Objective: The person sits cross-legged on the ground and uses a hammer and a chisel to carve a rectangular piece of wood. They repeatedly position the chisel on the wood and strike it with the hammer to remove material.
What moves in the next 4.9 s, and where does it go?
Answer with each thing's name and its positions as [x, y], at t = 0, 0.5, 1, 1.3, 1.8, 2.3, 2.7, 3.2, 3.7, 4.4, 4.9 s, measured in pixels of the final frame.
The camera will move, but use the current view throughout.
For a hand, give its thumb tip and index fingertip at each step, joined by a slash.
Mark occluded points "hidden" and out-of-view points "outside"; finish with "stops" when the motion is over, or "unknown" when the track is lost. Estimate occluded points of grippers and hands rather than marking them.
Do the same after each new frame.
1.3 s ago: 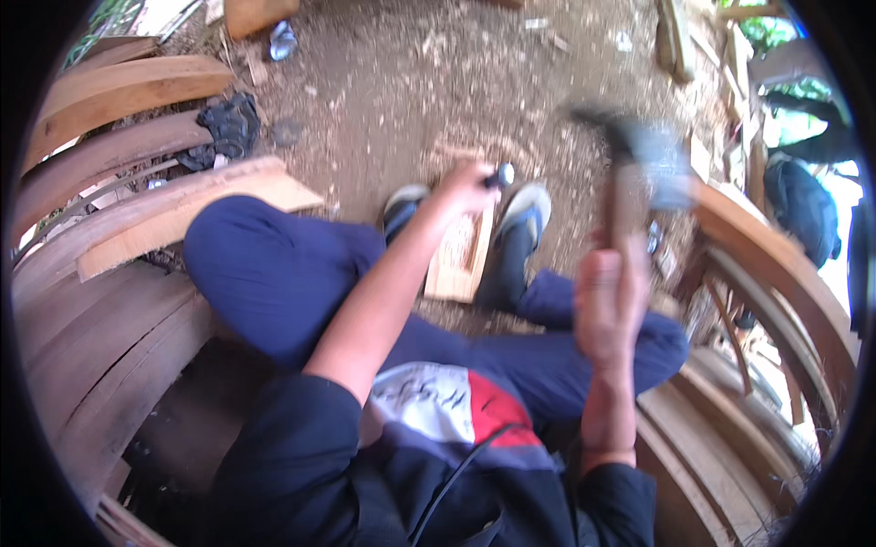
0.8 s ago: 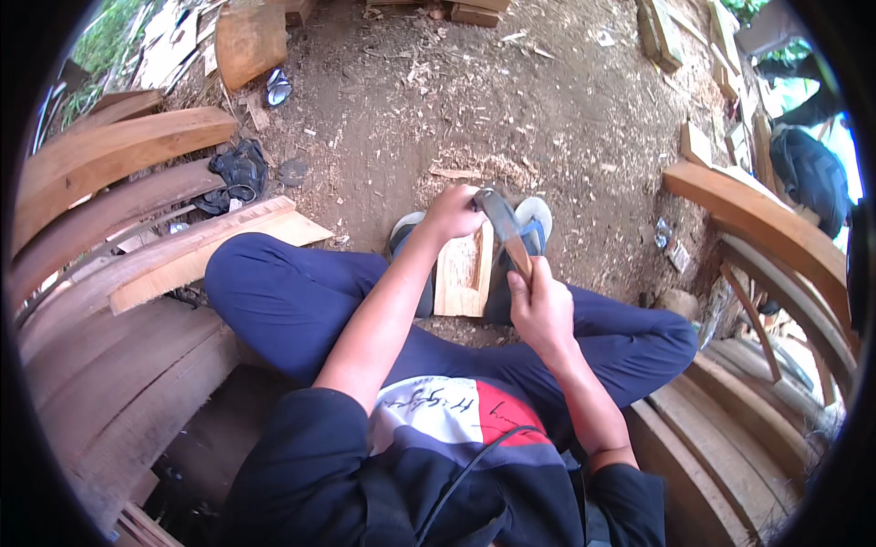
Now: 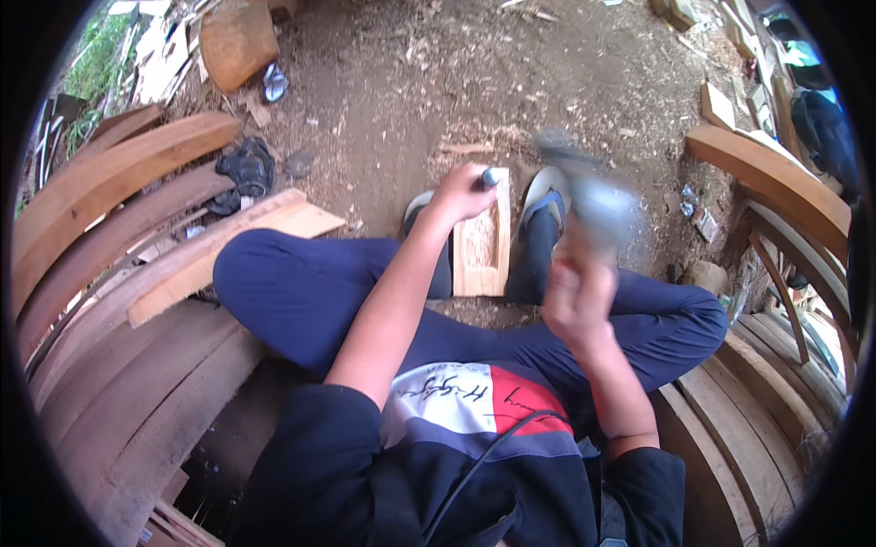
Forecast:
claw hammer with wooden handle: [589, 235] [635, 244] [619, 250] [622, 256] [609, 254] stops
blue-handled chisel: [483, 183] [474, 157] [438, 153] [435, 165] [458, 150] stops
left hand: [496, 197]/[489, 192] [493, 133]/[481, 148] [454, 134]/[446, 138] [449, 148]/[441, 154] [481, 149]/[469, 149] stops
right hand: [545, 253]/[556, 245] [633, 242]/[611, 246] [623, 248]/[599, 253] [625, 253]/[602, 256] [609, 254]/[589, 259] stops

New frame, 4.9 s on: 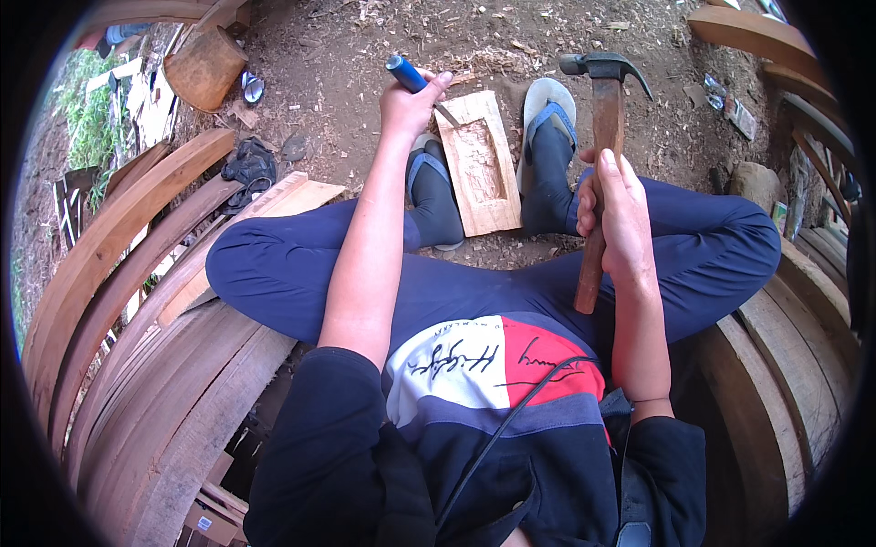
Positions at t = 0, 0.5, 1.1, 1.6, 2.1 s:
claw hammer with wooden handle: [607, 152] [606, 153] [543, 97] [516, 111] [572, 59]
blue-handled chisel: [423, 92] [423, 91] [450, 106] [455, 99] [463, 99]
left hand: [446, 78]/[437, 82] [449, 77]/[438, 82] [480, 98]/[463, 103] [477, 97]/[466, 97] [479, 99]/[469, 90]

